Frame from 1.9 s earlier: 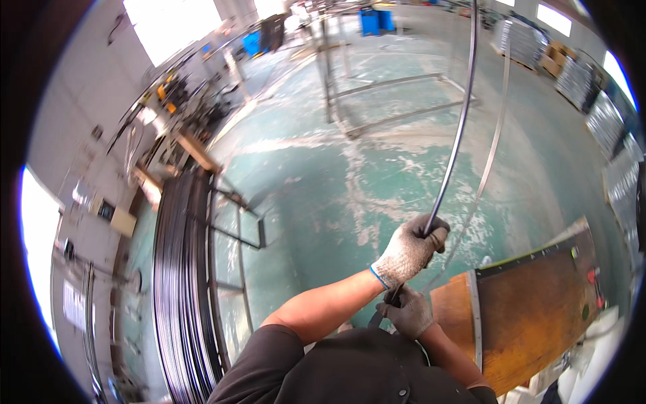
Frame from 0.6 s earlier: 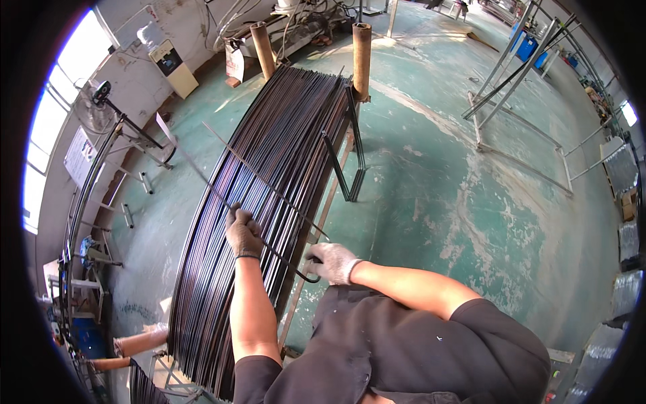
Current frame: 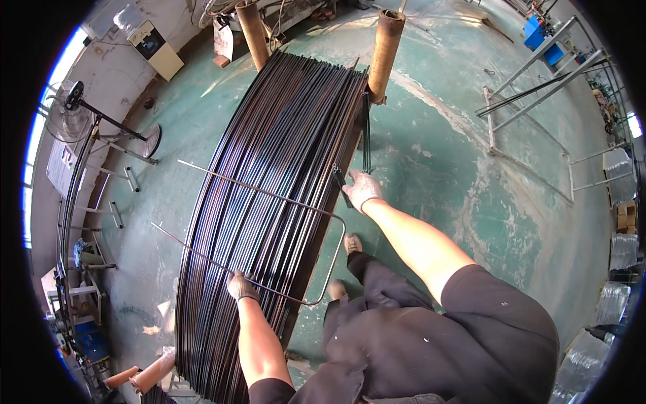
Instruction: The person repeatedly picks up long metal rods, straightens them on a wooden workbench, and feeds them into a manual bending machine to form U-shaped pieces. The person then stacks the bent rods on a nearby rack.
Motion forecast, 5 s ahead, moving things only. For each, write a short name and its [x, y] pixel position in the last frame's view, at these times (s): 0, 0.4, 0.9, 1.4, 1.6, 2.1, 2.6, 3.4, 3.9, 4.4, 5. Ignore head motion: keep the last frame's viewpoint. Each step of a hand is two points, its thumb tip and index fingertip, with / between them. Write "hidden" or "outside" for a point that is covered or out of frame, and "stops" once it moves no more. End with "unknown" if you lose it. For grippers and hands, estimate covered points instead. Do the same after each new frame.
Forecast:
U-shaped metal rod: [358, 177] [362, 164] [415, 212] [516, 348] [521, 380] outside outside [500, 393] [503, 398] [503, 397] outside
left hand: [236, 271]/[235, 270] [255, 277]/[250, 277] [335, 254]/[329, 240] [428, 334]/[430, 329] [462, 356]/[459, 355] [513, 396]/[516, 398] [539, 403]/[535, 403] [505, 378]/[508, 374] [493, 384]/[491, 384] [494, 381]/[492, 380] outside/[498, 402]
right hand: [345, 186]/[351, 175] [341, 183]/[344, 177] [439, 223]/[441, 226] [579, 379]/[578, 375] [568, 403]/[574, 396] outside outside outside [479, 401]/[480, 400] [480, 398]/[480, 398] outside

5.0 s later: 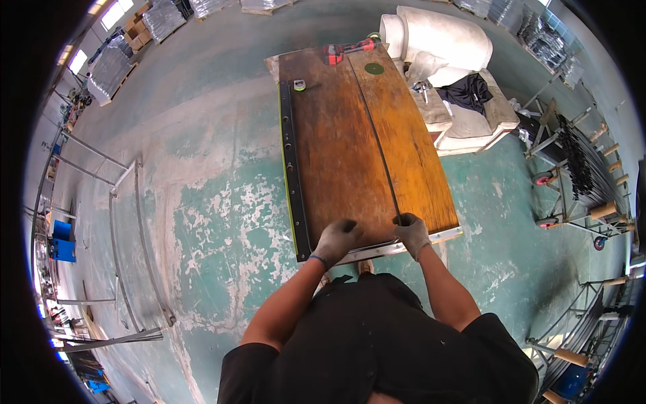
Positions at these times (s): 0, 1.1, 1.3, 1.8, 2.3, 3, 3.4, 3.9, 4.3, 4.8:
U-shaped metal rod: [353, 172] [339, 180] stops
left hand: [357, 228]/[353, 226] [306, 242]/[305, 235] [315, 244]/[317, 232] [326, 259]/[330, 256] [331, 259]/[330, 256] [330, 262]/[328, 257] [327, 266]/[328, 257] [326, 268]/[327, 258] [327, 268]/[327, 260] [330, 264]/[327, 259]
right hand: [393, 229]/[394, 223] [395, 208]/[395, 210] [394, 211]/[396, 210] [374, 249]/[372, 247] [379, 244]/[380, 246] [371, 252]/[372, 250] [370, 253]/[371, 251] [369, 254]/[371, 251] [371, 258]/[370, 251] [392, 223]/[398, 216]

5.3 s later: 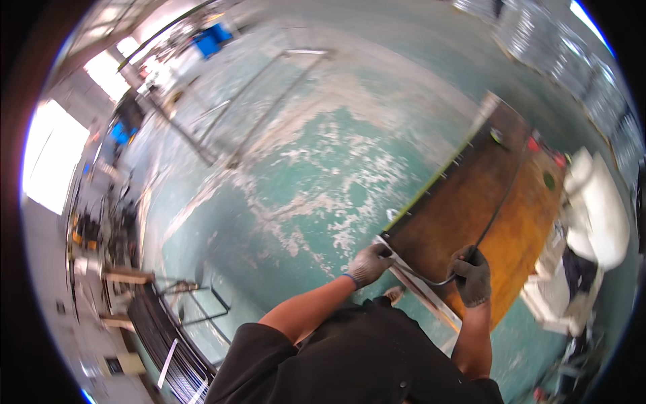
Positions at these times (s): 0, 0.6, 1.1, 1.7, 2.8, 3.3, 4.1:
U-shaped metal rod: [454, 217] [239, 216] [156, 340] [191, 379] [182, 375] [182, 375] hidden
U-shaped metal rod: hidden hidden hidden [167, 333] [163, 317] [149, 309] [320, 265]
left hand: [393, 260]/[388, 253] [237, 276]/[244, 275] [159, 351]/[162, 347] [185, 400]/[185, 397] [192, 380]/[192, 381] [197, 331]/[191, 323] [252, 260]/[264, 269]
right hand: [457, 262]/[464, 257] [269, 319]/[263, 305] [219, 336]/[220, 332] [171, 330]/[173, 326] [161, 298]/[164, 296] [108, 295]/[111, 289] [354, 293]/[352, 294]

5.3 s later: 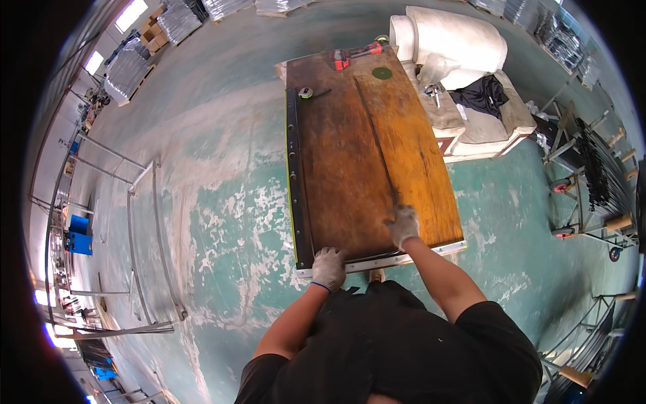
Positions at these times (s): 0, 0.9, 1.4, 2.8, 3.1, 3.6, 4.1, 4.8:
U-shaped metal rod: [348, 192] [347, 186] [346, 176] [345, 186] [347, 187] [349, 188] [334, 191] [202, 393]
left hand: [340, 264]/[343, 255] [331, 271]/[331, 263] [367, 223]/[365, 218] [329, 260]/[330, 251] [330, 267]/[332, 262] [332, 268]/[332, 264] [328, 262]/[324, 259] outside
right hand: [388, 217]/[391, 209] [373, 260]/[374, 249] [383, 235]/[385, 226] [392, 240]/[395, 235] [375, 259]/[375, 258] [391, 243]/[397, 235] [360, 232]/[361, 224] outside/[299, 403]

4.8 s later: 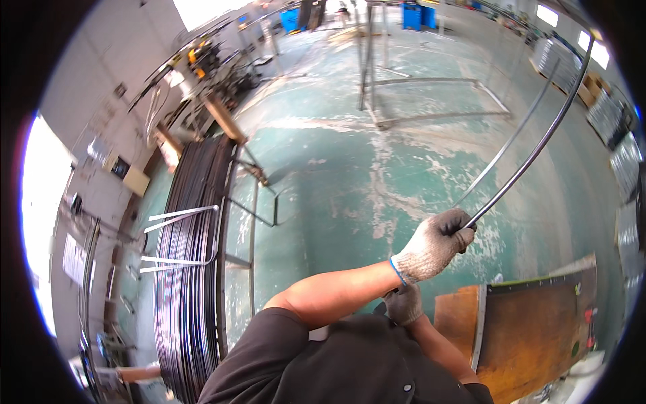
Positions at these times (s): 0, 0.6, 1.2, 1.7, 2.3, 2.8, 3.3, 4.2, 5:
U-shaped metal rod: [485, 197] [232, 188] [196, 235] hidden hidden hidden hidden hidden hidden
bunch of U-shaped metal rods: hidden hidden hidden [195, 246] [208, 218] [234, 186] [241, 183] [268, 130] [261, 46]
left hand: [472, 231]/[468, 235] [172, 182]/[189, 175] [191, 262]/[189, 266] [203, 272]/[203, 277] [203, 240]/[207, 238] [226, 205]/[230, 205] [231, 203]/[228, 206] [247, 151]/[248, 155] [284, 46]/[286, 45]
right hand: [379, 286]/[385, 278] [267, 197]/[269, 200] [207, 199]/[212, 198] [207, 216]/[212, 214] [224, 175]/[225, 172] [239, 159]/[240, 158] [230, 158]/[232, 147] [254, 102]/[258, 103] [251, 40]/[255, 40]

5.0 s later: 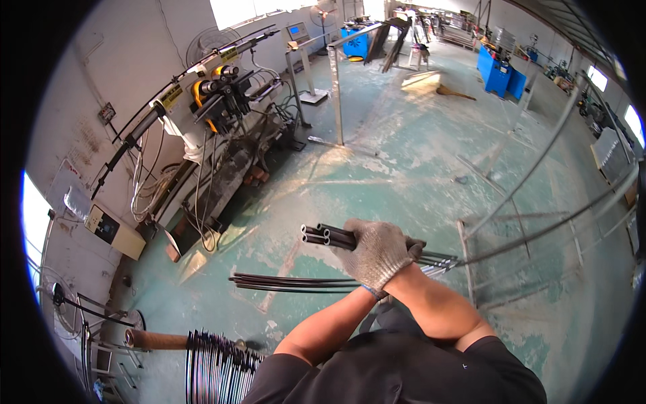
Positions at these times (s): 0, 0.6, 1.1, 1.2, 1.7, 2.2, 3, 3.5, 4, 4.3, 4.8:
bunch of U-shaped metal rods: [363, 268] [294, 155] [321, 93] [325, 86] [331, 64] [350, 61] [325, 57] [325, 57] [325, 57] [325, 57] [336, 52]
left hand: [419, 251]/[420, 241] [277, 109]/[281, 114] [254, 102]/[259, 101] [262, 100]/[266, 98] [286, 79]/[288, 79] [219, 82]/[219, 82] [157, 100]/[154, 103] [153, 102]/[150, 108] [142, 121]/[142, 121] [168, 95]/[169, 99] [245, 46]/[244, 51]
right hand: [330, 244]/[347, 239] [361, 160]/[358, 153] [358, 62]/[356, 58] [352, 50]/[349, 47] [339, 38]/[338, 37] [349, 40]/[349, 38] [347, 60]/[351, 57] [333, 75]/[336, 76] [301, 66]/[304, 67] [328, 46]/[333, 47] [343, 40]/[351, 40]

